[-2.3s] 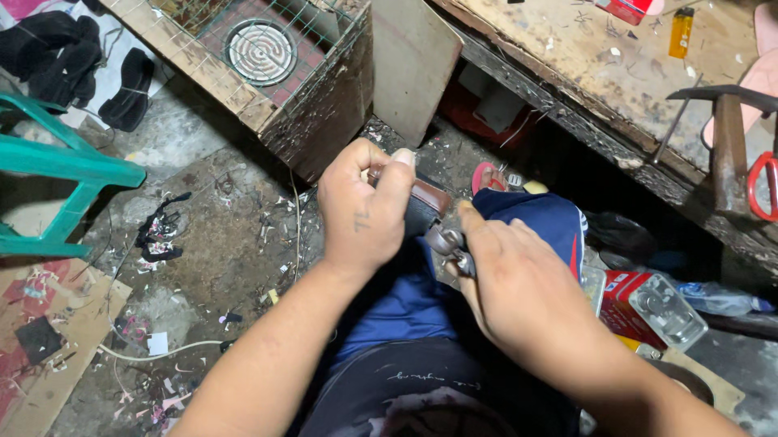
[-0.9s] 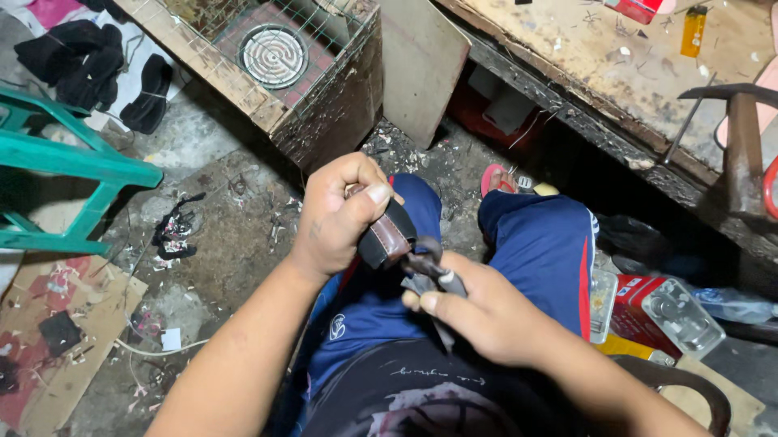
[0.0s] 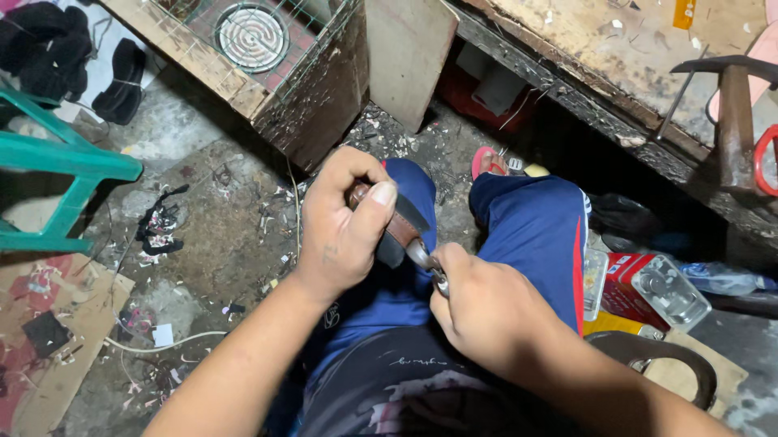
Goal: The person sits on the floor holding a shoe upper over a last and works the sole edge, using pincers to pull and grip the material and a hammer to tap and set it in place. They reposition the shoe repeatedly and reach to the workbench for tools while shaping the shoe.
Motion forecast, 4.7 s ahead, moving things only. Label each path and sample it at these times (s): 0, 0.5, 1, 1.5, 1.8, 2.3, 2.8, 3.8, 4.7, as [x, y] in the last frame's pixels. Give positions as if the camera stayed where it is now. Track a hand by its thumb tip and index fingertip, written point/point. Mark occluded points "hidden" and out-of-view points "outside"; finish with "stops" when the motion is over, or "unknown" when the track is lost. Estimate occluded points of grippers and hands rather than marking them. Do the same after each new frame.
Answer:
black shoe on a wooden last: [396, 228] [357, 220] [370, 225] [375, 230] [385, 239] [376, 224] [368, 227] stops
metal pincers with grey handles: [435, 277] [400, 272] [397, 293] [417, 279] [429, 285] [415, 266] [398, 259] [396, 267] [385, 272]
left hand: [392, 187]/[386, 176] [357, 244]/[368, 185] [364, 251]/[367, 195] [372, 258]/[373, 195] [383, 267]/[385, 203] [378, 248]/[377, 193] [370, 247]/[369, 208] [365, 253]/[365, 212] [356, 254]/[348, 210]
right hand: [438, 291]/[442, 263] [402, 287]/[408, 255] [394, 320]/[361, 295] [414, 310]/[394, 294] [435, 319]/[405, 280] [410, 280]/[413, 255] [400, 279]/[404, 239] [387, 276]/[399, 260] [359, 290]/[368, 294]

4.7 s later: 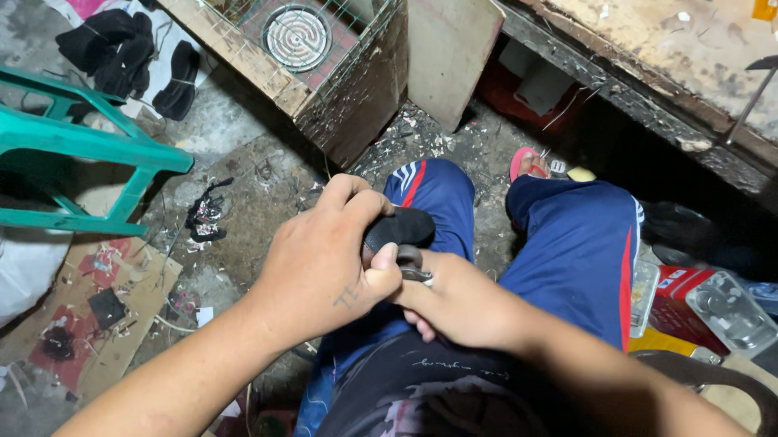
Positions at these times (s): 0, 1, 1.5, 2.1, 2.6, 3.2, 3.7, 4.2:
black shoe on a wooden last: [400, 231] [464, 222] [475, 225] [487, 225] [508, 239] [523, 229] [510, 229] [522, 219]
metal pincers with grey handles: [417, 273] [443, 270] [438, 268] [451, 274] [520, 339] stops
wooden-handled hammer: [766, 64] [766, 64] [766, 64] [766, 64] [766, 64] [732, 207] [601, 261] [538, 229]
left hand: [389, 254]/[383, 211] [411, 250]/[427, 216] [421, 253]/[432, 209] [431, 251]/[435, 209] [452, 226]/[455, 209] [472, 258]/[472, 192] [471, 253]/[469, 193] [470, 246]/[471, 189]
right hand: [390, 289]/[398, 294] [441, 290]/[446, 266] [440, 288]/[450, 278] [450, 296]/[466, 283] [723, 182]/outside [670, 249]/[674, 217] [521, 270]/[522, 230] [517, 259]/[535, 225]

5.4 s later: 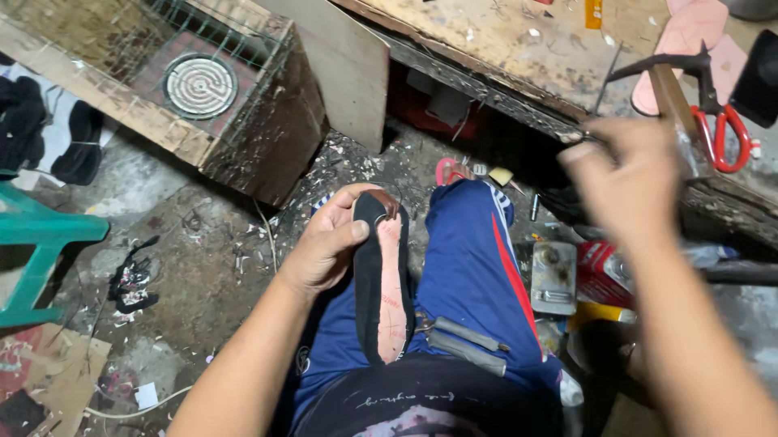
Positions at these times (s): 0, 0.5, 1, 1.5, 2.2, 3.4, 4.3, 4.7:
black shoe on a wooden last: [383, 277] [391, 277] [464, 245] [476, 239] [473, 225] [465, 264] [425, 299] [423, 300]
metal pincers with grey handles: [457, 339] [467, 323] [512, 262] [497, 258] [503, 260] [494, 287] [467, 323] [471, 317]
left hand: [368, 228]/[382, 191] [402, 245]/[392, 183] [467, 250]/[473, 203] [474, 252]/[482, 205] [478, 251]/[493, 221] [460, 284]/[476, 247] [426, 313]/[440, 271] [426, 321]/[445, 280]
right hand: [571, 151]/[586, 127] [450, 342]/[461, 320] [505, 279]/[504, 247] [499, 276]/[504, 267] [500, 278]/[506, 266] [486, 313]/[496, 294] [456, 343]/[460, 319] [467, 343]/[483, 320]

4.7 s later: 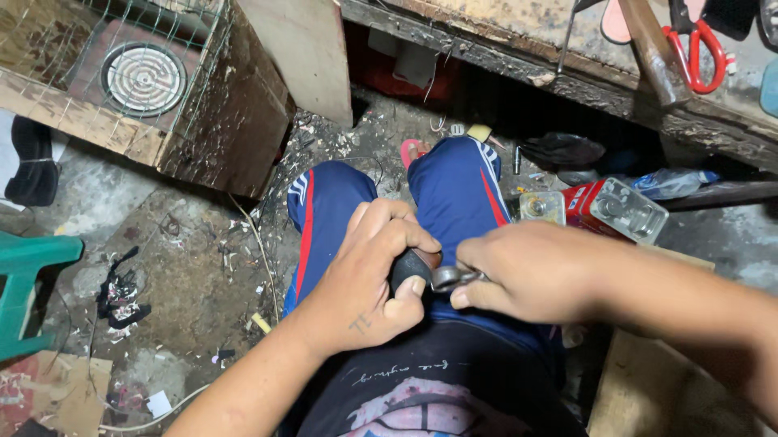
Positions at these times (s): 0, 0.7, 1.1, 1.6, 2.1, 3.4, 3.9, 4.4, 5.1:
black shoe on a wooden last: [411, 268] [414, 272] [413, 260] [435, 224] [387, 208] [386, 209] [381, 207] [383, 205] [378, 211]
metal pincers with grey handles: [462, 278] [463, 270] [457, 283] [489, 309] stops
wooden-handled hammer: [650, 40] [650, 40] [650, 40] [650, 40] [691, 21] [572, 239] [522, 206] [606, 233] [543, 225]
left hand: [418, 289]/[431, 245] [418, 285]/[424, 241] [419, 271]/[419, 235] [455, 238]/[458, 158] [440, 226]/[429, 160] [437, 230]/[415, 188] [441, 226]/[415, 163] [440, 223]/[417, 175] [443, 228]/[435, 161]
right hand: [462, 304]/[476, 279] [459, 304]/[468, 279] [458, 302]/[476, 274] [570, 138]/[604, 101] [646, 80]/[677, 38] [521, 246]/[534, 246] [517, 249]/[545, 248] [520, 263]/[526, 261] [523, 256]/[523, 239]

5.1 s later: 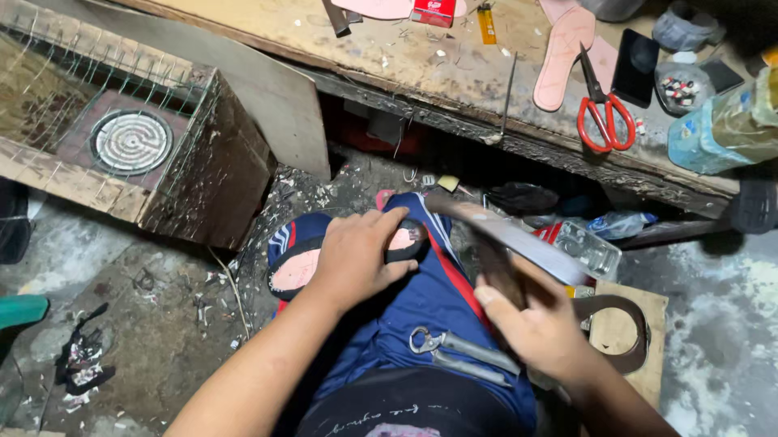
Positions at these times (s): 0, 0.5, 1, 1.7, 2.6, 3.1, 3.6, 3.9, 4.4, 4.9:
black shoe on a wooden last: [350, 257] [360, 233] [324, 249] [304, 260] [301, 277] [322, 316] [309, 325] [291, 361] [323, 248] [375, 235]
wooden-handled hammer: [498, 265] [473, 276] [421, 254] [403, 280] [423, 219] [390, 252] [360, 278] [332, 306] [387, 223] [365, 257]
left hand: [412, 271]/[402, 210] [382, 259]/[352, 200] [352, 274]/[305, 219] [338, 287]/[286, 236] [272, 281]/[264, 213] [275, 252]/[308, 230] [288, 302]/[313, 257] [271, 346]/[299, 300] [238, 237]/[265, 228] [285, 212]/[301, 216]
right hand: [486, 295]/[485, 278] [470, 301]/[467, 275] [451, 291]/[450, 246] [429, 300]/[417, 252] [442, 259]/[439, 195] [407, 286]/[401, 231] [354, 340]/[362, 304] [339, 376]/[341, 333] [390, 271]/[390, 255] [398, 276]/[404, 263]

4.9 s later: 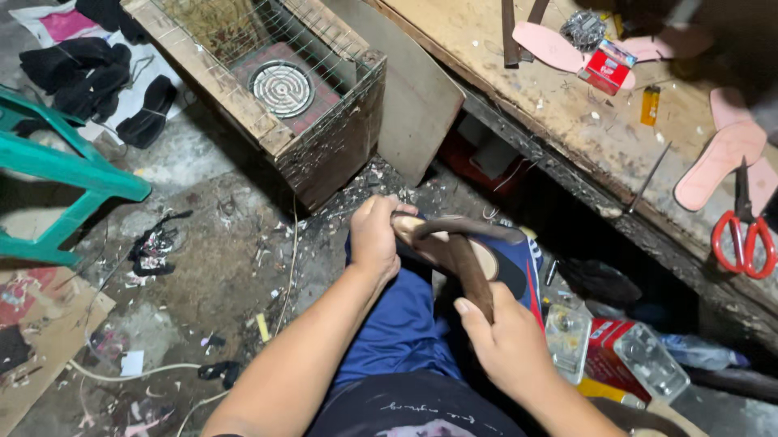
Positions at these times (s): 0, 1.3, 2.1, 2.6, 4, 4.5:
black shoe on a wooden last: [459, 254] [458, 265] [457, 253] [458, 256] [447, 232] [455, 271]
wooden-handled hammer: [469, 269] [536, 281] [570, 302] [558, 304] [532, 298] [587, 338]
left hand: [389, 199]/[401, 209] [448, 274]/[439, 251] [453, 260]/[436, 240] [451, 264]/[440, 245] [457, 203]/[423, 206] [434, 307]/[431, 232]
right hand: [481, 301]/[486, 291] [531, 303]/[542, 264] [558, 327]/[572, 301] [555, 329]/[563, 305] [523, 306]/[537, 271] [578, 351]/[595, 318]

